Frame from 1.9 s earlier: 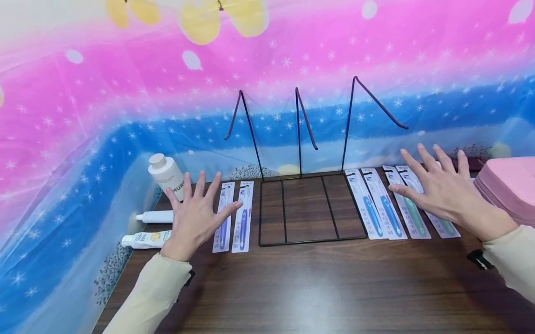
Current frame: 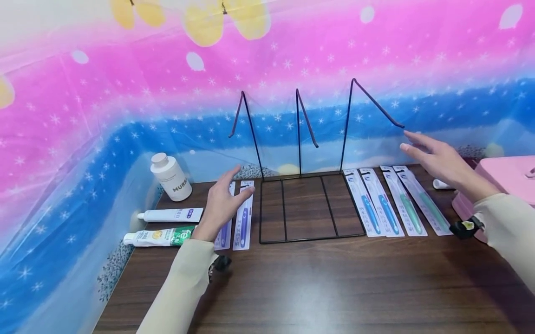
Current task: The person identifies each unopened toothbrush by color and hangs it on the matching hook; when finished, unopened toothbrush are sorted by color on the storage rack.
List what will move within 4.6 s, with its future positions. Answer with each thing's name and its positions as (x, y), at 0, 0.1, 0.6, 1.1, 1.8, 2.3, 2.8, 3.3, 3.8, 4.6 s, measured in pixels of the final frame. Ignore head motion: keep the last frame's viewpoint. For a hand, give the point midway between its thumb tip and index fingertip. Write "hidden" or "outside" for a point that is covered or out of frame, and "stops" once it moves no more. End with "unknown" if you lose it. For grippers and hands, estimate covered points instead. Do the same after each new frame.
packaged green toothbrush: (423, 200) (423, 200) (423, 200) (423, 200) (421, 200) (422, 199) (423, 192) (427, 181) (420, 167) (408, 161)
left hand: (243, 177) (244, 177) (256, 186) (255, 189) (257, 194) stops
right hand: (393, 141) (394, 141) (393, 150) (395, 164) (398, 173) (399, 173) (402, 167) (410, 156) (419, 146) (411, 145)

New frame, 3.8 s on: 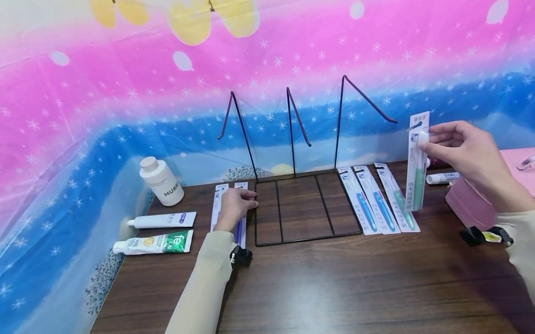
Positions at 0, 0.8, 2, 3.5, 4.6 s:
packaged green toothbrush: (416, 162) (405, 157) (383, 162) (352, 128) (349, 124)
right hand: (412, 142) (405, 141) (382, 145) (349, 114) (363, 131)

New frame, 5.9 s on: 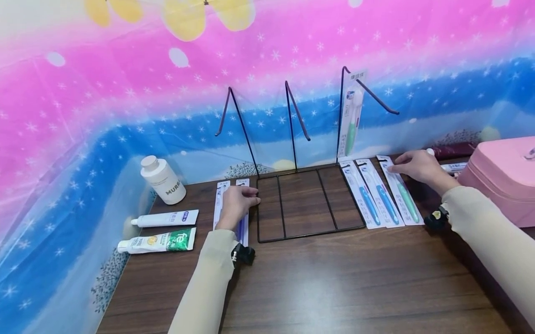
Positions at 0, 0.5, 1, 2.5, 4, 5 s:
packaged green toothbrush: (400, 190) (401, 190) (406, 188) (415, 153) (386, 154) (366, 135)
right hand: (381, 167) (381, 167) (383, 162) (413, 133) (384, 137) (364, 115)

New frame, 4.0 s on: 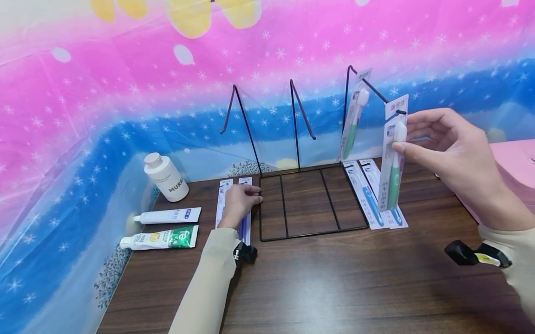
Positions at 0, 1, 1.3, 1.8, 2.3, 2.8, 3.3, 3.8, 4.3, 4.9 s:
packaged green toothbrush: (393, 154) (366, 137) (362, 130) (359, 126) (357, 126) (366, 121) stops
packaged blue toothbrush: (376, 186) (376, 186) (376, 186) (376, 186) (376, 186) (376, 186) (376, 186) (376, 186) (385, 193) (399, 191)
right hand: (390, 137) (370, 115) (365, 110) (362, 109) (368, 116) (376, 132) (371, 150) (368, 164) (366, 169) (376, 164)

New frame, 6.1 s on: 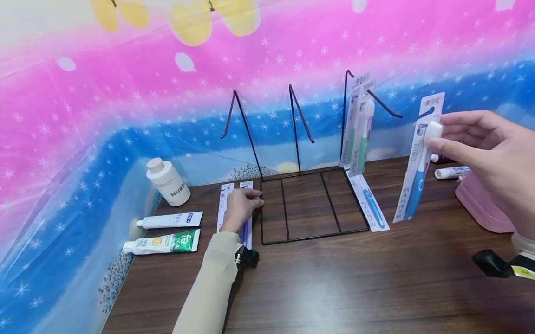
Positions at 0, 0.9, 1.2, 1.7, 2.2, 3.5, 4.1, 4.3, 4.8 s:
packaged blue toothbrush: (420, 158) (361, 178) (341, 181) (316, 181) (306, 162) (299, 139) stops
right hand: (423, 137) (364, 160) (342, 161) (314, 160) (304, 143) (295, 121) (310, 130) (323, 140) (383, 139)

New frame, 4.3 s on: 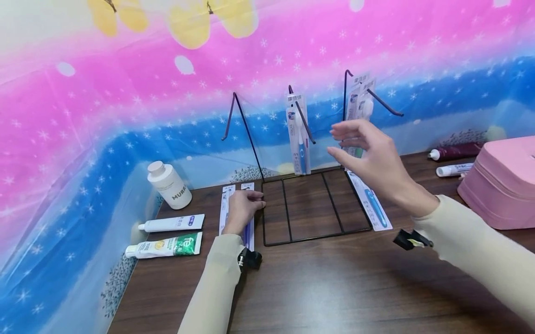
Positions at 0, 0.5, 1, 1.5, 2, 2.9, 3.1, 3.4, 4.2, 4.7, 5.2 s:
packaged blue toothbrush: (371, 200) (371, 200) (371, 200) (371, 200) (368, 197) (384, 181) (389, 177) (399, 172) (383, 180) (341, 179) (320, 178)
right hand: (323, 140) (383, 137) (364, 152) (350, 169) (351, 172) (381, 152) (390, 151) (402, 150) (385, 162) (341, 165) (322, 162)

